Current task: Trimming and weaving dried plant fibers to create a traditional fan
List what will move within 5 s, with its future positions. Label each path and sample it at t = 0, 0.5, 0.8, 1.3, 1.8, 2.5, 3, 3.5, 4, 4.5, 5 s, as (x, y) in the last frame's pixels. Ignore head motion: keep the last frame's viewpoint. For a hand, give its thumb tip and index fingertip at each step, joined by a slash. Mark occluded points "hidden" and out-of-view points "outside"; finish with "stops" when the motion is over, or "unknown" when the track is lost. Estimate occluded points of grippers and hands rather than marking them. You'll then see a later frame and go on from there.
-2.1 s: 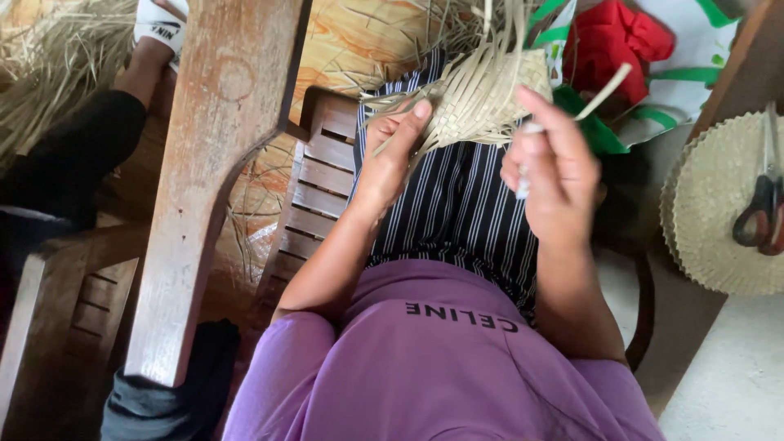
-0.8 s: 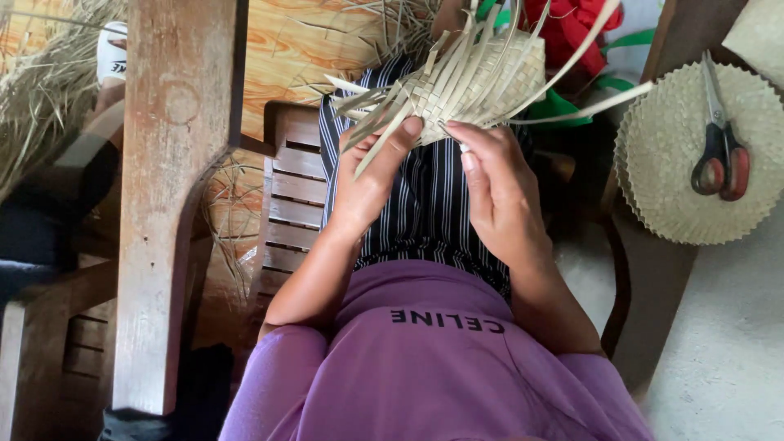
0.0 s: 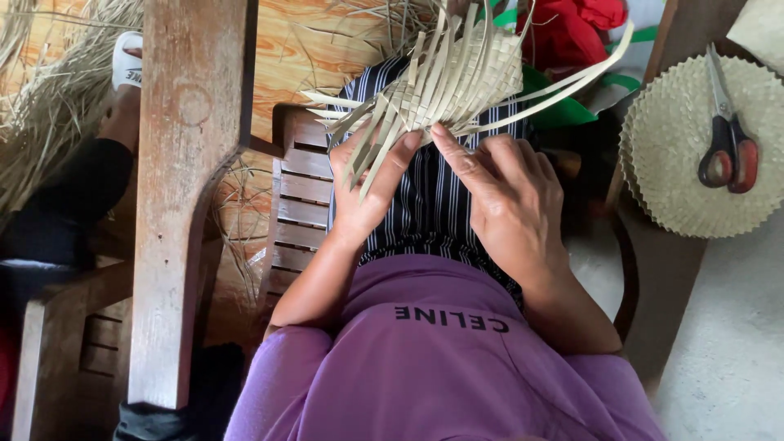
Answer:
partly woven straw piece with loose strips: (456, 80) (447, 95) (426, 95) (431, 100) (429, 92) (430, 87) (444, 87) (425, 74) (428, 86) (425, 88) (431, 91)
left hand: (420, 130)/(409, 156) (405, 146)/(411, 126) (405, 144)/(392, 161) (403, 134)/(391, 138) (384, 114)/(390, 106) (380, 116)/(385, 114) (401, 158)/(397, 138) (389, 145)/(396, 130) (380, 127)/(396, 148) (394, 134)/(397, 148) (399, 140)/(399, 156)
right hand: (475, 157)/(430, 129) (460, 160)/(418, 133) (462, 161)/(415, 129) (441, 152)/(404, 131) (444, 151)/(399, 128) (439, 149)/(400, 129) (460, 162)/(418, 138) (440, 153)/(411, 124) (431, 150)/(397, 135) (434, 151)/(404, 141) (430, 156)/(413, 147)

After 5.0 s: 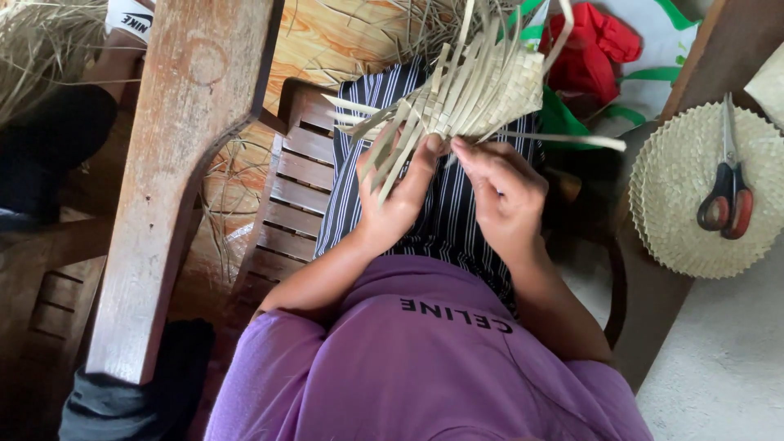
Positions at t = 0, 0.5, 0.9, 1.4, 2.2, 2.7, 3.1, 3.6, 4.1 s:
partly woven straw piece with loose strips: (481, 89) (491, 96) (487, 97) (481, 102) (463, 103) (457, 95) (446, 105) (456, 123) (464, 114)
left hand: (439, 134)/(435, 151) (435, 139)/(440, 140) (448, 154)/(439, 162) (446, 146)/(431, 169) (404, 117)/(410, 136) (392, 116)/(398, 141) (402, 126)/(398, 160) (409, 127)/(396, 179) (432, 144)/(422, 161)
right hand: (464, 156)/(450, 145) (476, 155)/(449, 144) (472, 171)/(463, 157) (462, 165)/(451, 158) (467, 148)/(472, 113) (456, 171)/(422, 137) (462, 169)/(419, 137) (447, 167)/(421, 138) (456, 172)/(427, 141)

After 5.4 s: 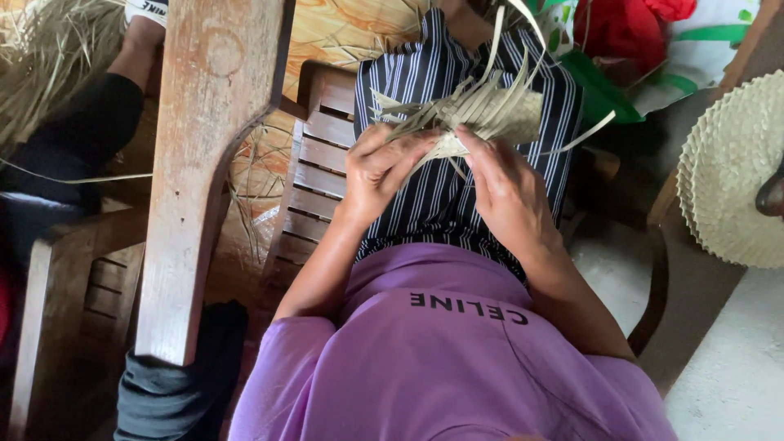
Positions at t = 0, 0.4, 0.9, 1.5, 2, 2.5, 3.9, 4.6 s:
partly woven straw piece with loose strips: (478, 118) (486, 101) (475, 98) (455, 108) (457, 113) (458, 111) (426, 108) (425, 100)
small white-handled knife: (469, 159) (472, 136) (462, 133) (447, 139) (447, 144) (450, 141) hidden hidden
left hand: (428, 150)/(436, 139) (452, 146)/(455, 122) (426, 135)/(422, 127) (407, 128)/(404, 126) (416, 134)/(416, 128) (407, 131)/(418, 123) (397, 127)/(391, 123) (382, 117)/(361, 96)
right hand: (472, 162)/(462, 132) (481, 150)/(471, 124) (469, 143)/(454, 118) (444, 145)/(436, 125) (449, 149)/(437, 133) (450, 147)/(440, 128) (423, 152)/(406, 136) (430, 139)/(409, 121)

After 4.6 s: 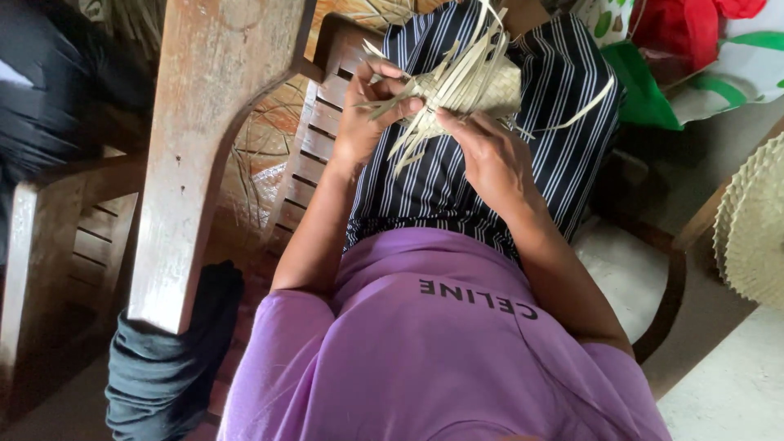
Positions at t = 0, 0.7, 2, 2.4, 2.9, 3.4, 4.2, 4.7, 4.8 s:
small white-handled knife: hidden hidden (457, 144) (432, 151) (430, 153) (433, 161) (443, 159) stops
left hand: (418, 102)/(397, 74) (423, 102)/(414, 74) (418, 93)/(408, 78) (420, 100)/(416, 89) (423, 103)/(423, 98) (421, 103)/(422, 98) (406, 123)/(411, 85) (426, 125)/(431, 106) (430, 122)/(425, 89)
right hand: (465, 132)/(446, 110) (464, 132)/(443, 108) (439, 131)/(441, 113) (438, 121)/(435, 126) (434, 129)/(430, 127) (447, 137)/(441, 136) (449, 136)/(443, 132) stops

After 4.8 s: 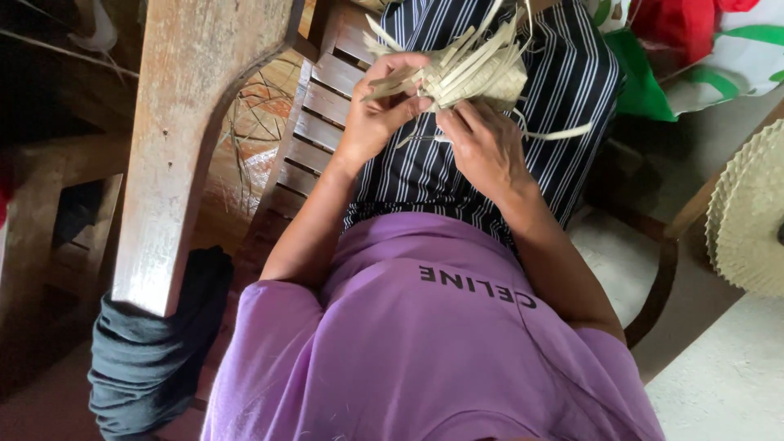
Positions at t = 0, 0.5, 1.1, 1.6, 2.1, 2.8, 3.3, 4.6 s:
partly woven straw piece with loose strips: (474, 74) (471, 77) (475, 62) (465, 53) (467, 73) (486, 66) (491, 73) (475, 97)
small white-handled knife: (441, 138) (434, 141) (458, 128) (466, 120) hidden hidden hidden hidden
left hand: (430, 101)/(425, 66) (429, 94)/(404, 42) (436, 61)/(405, 25) (440, 58)/(421, 62) (429, 58)/(398, 90) (459, 86)/(464, 88) (449, 80)/(427, 103) (451, 112)/(418, 117)
right hand: (446, 115)/(439, 108) (459, 123)/(442, 119) (459, 112)/(455, 109) (472, 114)/(459, 85) (469, 117)/(460, 86) (482, 116)/(466, 84) (471, 111)/(471, 92) (471, 124)/(466, 109)

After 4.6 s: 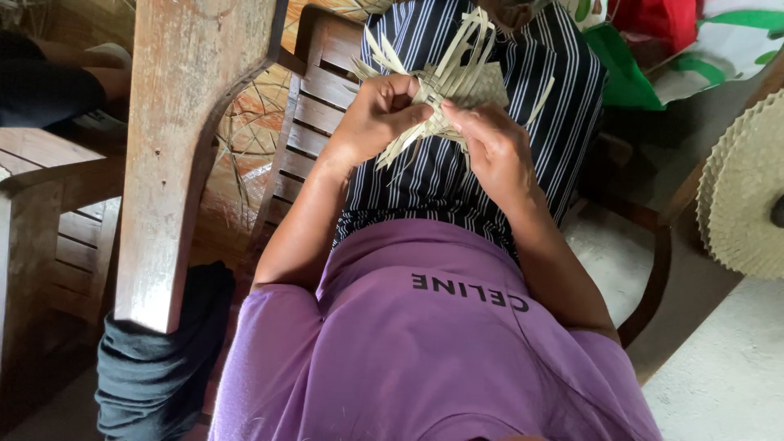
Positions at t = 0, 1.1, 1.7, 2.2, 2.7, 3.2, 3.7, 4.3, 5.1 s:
partly woven straw piece with loose strips: (457, 96) (444, 123) (456, 111) (452, 99) (456, 94) (457, 98) (457, 99) (455, 104) (464, 99)
left hand: (435, 112)/(402, 119) (424, 105)/(413, 129) (408, 106)/(428, 109) (406, 102)/(412, 93) (428, 117)/(432, 99) (418, 99)/(418, 99) (416, 97)/(425, 95) (425, 100)/(425, 98) (427, 99)/(423, 108)
right hand: (456, 122)/(449, 108) (457, 145)/(440, 123) (453, 134)/(433, 109) (456, 120)/(446, 88) (457, 117)/(449, 91) (461, 120)/(451, 91) (459, 122)/(452, 94) (458, 128)/(442, 94) (456, 126)/(456, 119)

